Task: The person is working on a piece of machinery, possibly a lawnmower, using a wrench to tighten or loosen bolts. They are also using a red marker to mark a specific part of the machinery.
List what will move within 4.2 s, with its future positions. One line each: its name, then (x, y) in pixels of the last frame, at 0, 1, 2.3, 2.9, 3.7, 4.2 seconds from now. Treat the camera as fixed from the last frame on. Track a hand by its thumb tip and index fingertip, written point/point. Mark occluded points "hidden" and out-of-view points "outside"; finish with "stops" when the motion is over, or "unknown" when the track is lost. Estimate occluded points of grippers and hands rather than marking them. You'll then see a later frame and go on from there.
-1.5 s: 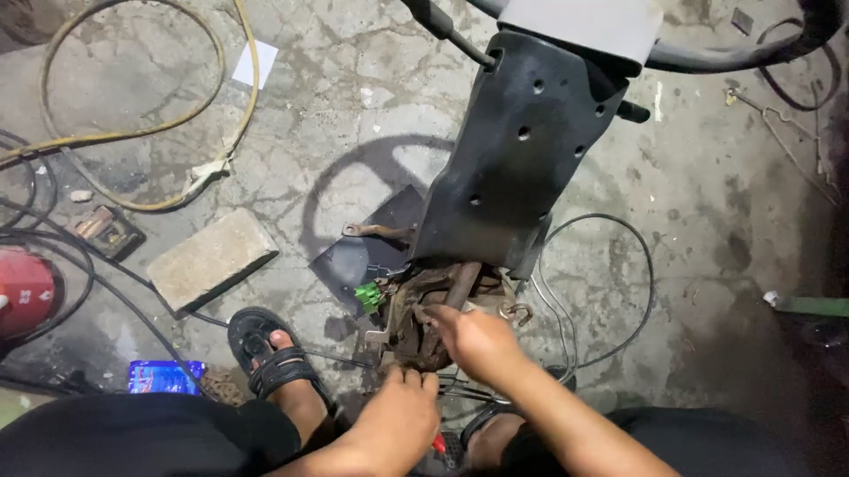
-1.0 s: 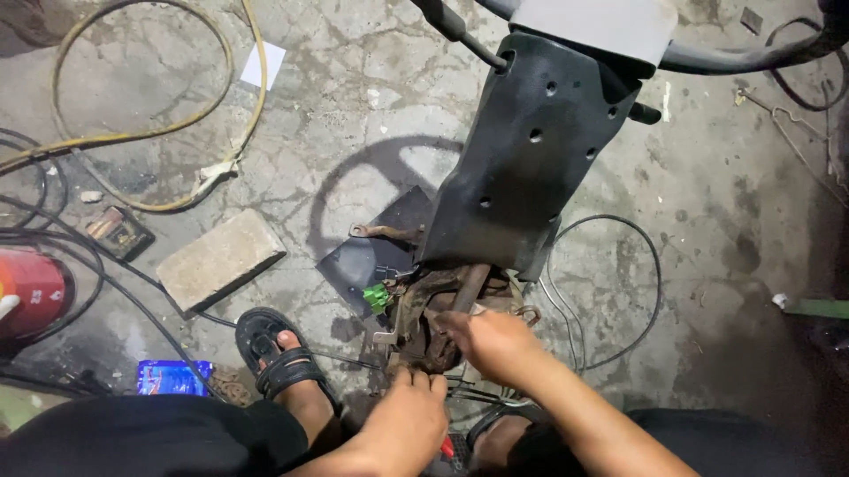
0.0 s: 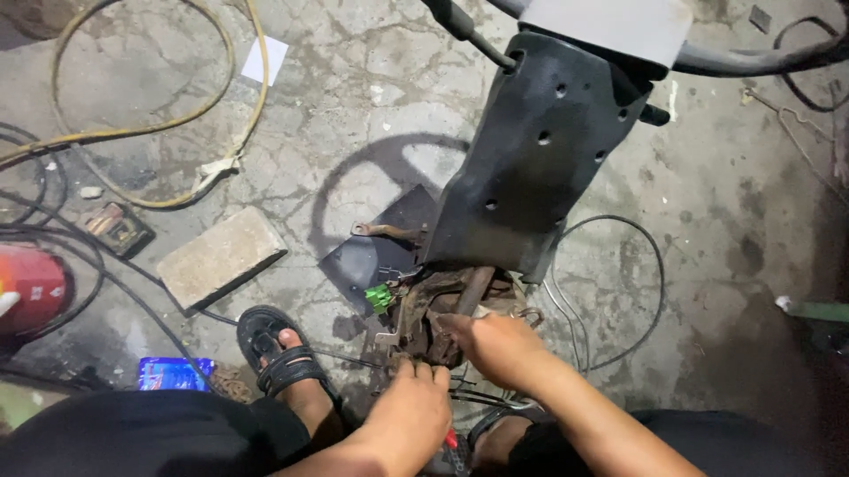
right hand: (451, 331)/(438, 319) (460, 338)/(438, 319) (461, 344)/(436, 326) (471, 368)/(426, 327) (474, 356)/(429, 318) (461, 346)/(430, 314)

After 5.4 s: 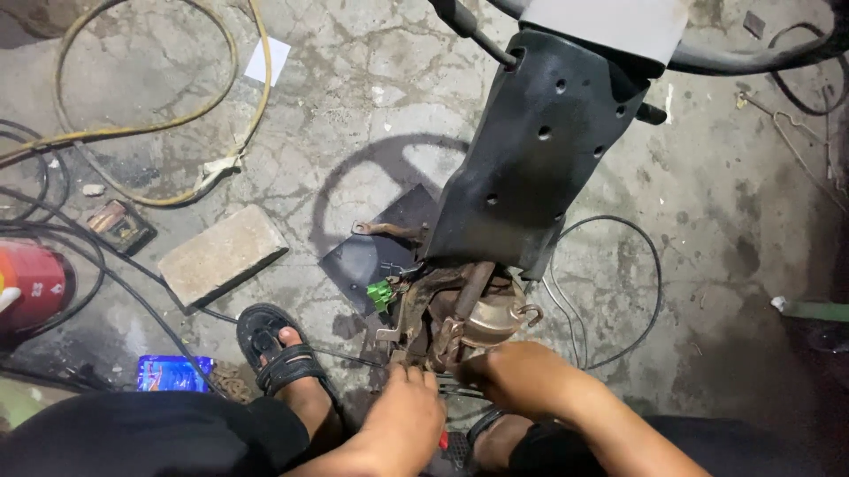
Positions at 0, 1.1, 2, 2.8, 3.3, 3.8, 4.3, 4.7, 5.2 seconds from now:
red marker: (443, 440) (445, 441) (437, 428) (415, 361) (422, 335) (450, 383) (448, 429) stops
left hand: (436, 418)/(428, 404) (440, 419)/(430, 403) (433, 410)/(424, 392) (399, 356)/(417, 323) (430, 336)/(429, 316) (448, 381)/(465, 357) (438, 412)/(447, 394) stops
right hand: (496, 388)/(479, 385) (490, 321)/(502, 326) (450, 333)/(439, 310) (458, 335)/(448, 318) (465, 341)/(455, 334) (508, 353)/(527, 363) (471, 357)/(453, 322) (460, 354)/(441, 328) (460, 342)/(437, 313)

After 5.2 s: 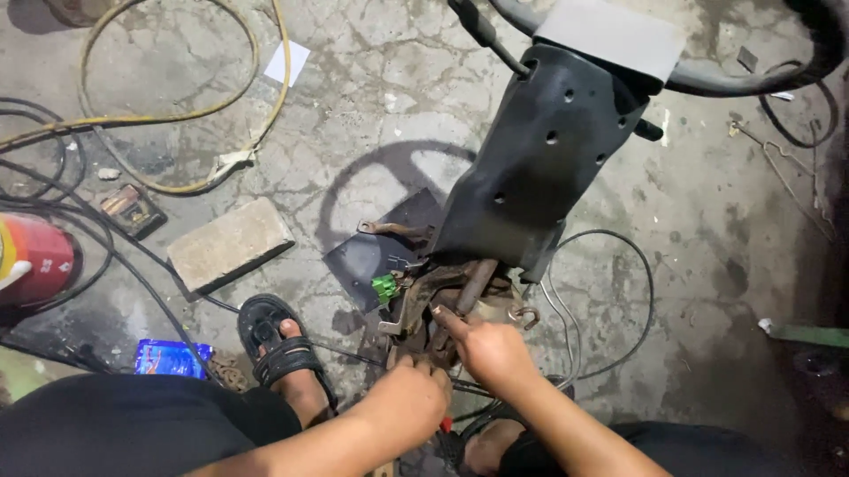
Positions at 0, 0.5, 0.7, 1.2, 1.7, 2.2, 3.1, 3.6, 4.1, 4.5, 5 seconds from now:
left hand: (432, 406)/(438, 389) (431, 404)/(433, 391) (432, 404)/(436, 389) (435, 403)/(434, 388) (434, 409)/(435, 392) (433, 404)/(432, 390) (433, 411)/(430, 403) stops
right hand: (458, 337)/(437, 308) (461, 353)/(443, 340) (467, 348)/(436, 320) (463, 344)/(441, 326) (462, 339)/(436, 315) (456, 343)/(438, 322) (461, 370)/(460, 376) (445, 367)/(430, 347) (458, 361)/(445, 351) (465, 356)/(435, 330) (452, 340)/(433, 317)

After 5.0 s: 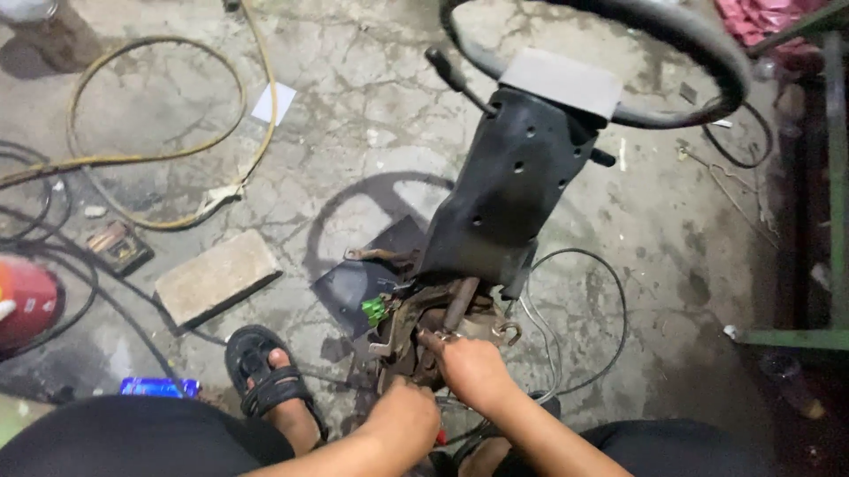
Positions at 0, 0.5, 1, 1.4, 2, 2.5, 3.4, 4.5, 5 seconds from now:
red marker: (440, 437) (437, 438) (433, 408) (430, 396) (424, 394) (423, 383) (418, 388) (427, 382) (430, 340)
left hand: (429, 425)/(422, 420) (423, 432)/(412, 428) (415, 395)/(412, 389) (412, 389)/(410, 382) (405, 389)/(401, 384) (407, 377)/(403, 370) (400, 384)/(396, 374) (409, 386)/(404, 372) (411, 343)/(432, 309)
right hand: (442, 359)/(423, 337) (452, 361)/(423, 341) (481, 306)/(462, 279) (471, 330)/(443, 299) (474, 322)/(451, 293) (474, 336)/(448, 302) (472, 329)/(445, 311) (465, 324)/(462, 318) (461, 338)/(461, 321)

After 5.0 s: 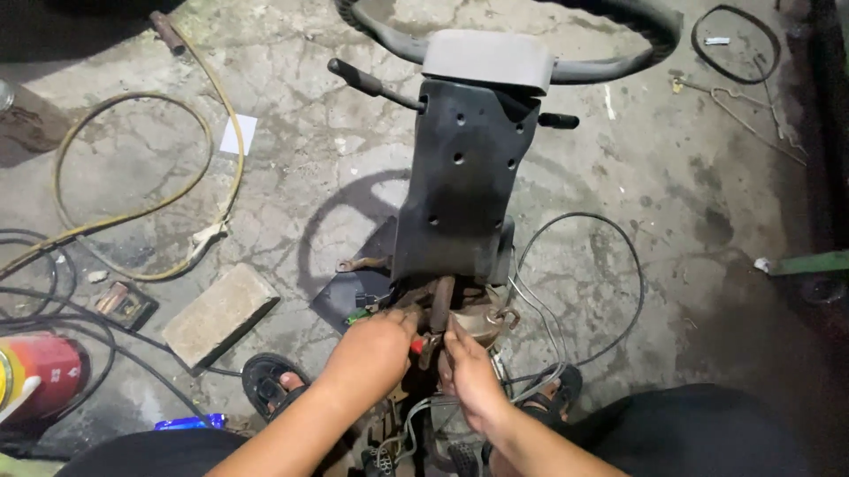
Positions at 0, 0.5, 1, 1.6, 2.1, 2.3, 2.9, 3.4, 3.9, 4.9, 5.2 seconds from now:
red marker: (417, 344) (410, 326) (409, 315) (425, 337) (419, 356) (419, 361) (427, 377) stops
left hand: (397, 351)/(414, 313) (427, 327)/(421, 314) (427, 316)/(422, 296) (425, 339)/(427, 319) (396, 357)/(413, 339) (392, 360)/(408, 346) (405, 378)/(417, 351) (404, 377)/(409, 366) (407, 375)/(418, 355) (409, 376)/(413, 364) (407, 377)/(412, 367)
right hand: (448, 337)/(449, 318) (447, 324)/(453, 314) (446, 322)/(453, 296) (445, 312)/(459, 282) (461, 323)/(438, 290) (458, 319)/(443, 291) (483, 321)/(458, 285) (456, 313)/(459, 289) (454, 314)/(460, 284) (460, 312)/(454, 287) (454, 312)/(443, 292)

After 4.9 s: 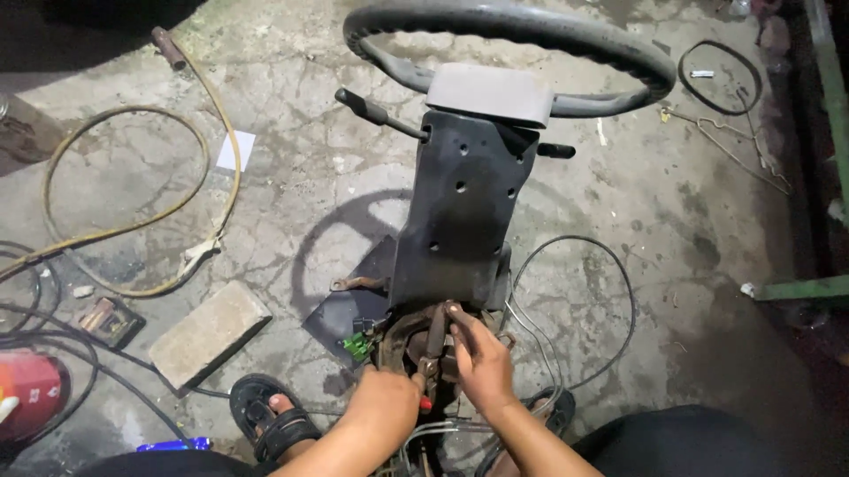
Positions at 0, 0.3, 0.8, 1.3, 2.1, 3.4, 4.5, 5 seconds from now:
red marker: (426, 404) (423, 404) (421, 398) (428, 395) (440, 403) (450, 410) stops
left hand: (406, 400)/(410, 387) (404, 401)/(408, 390) (399, 396)/(408, 382) (407, 395)/(415, 372) (419, 400)/(420, 386) (427, 418)/(440, 380) (425, 414)/(430, 380) (423, 414)/(430, 382)
right hand: (458, 335)/(453, 310) (452, 335)/(442, 314) (468, 336)/(471, 319) (466, 334)/(459, 317) (470, 355)/(462, 332) (483, 353)/(482, 328) (500, 355)/(497, 340) (491, 372)/(484, 350)

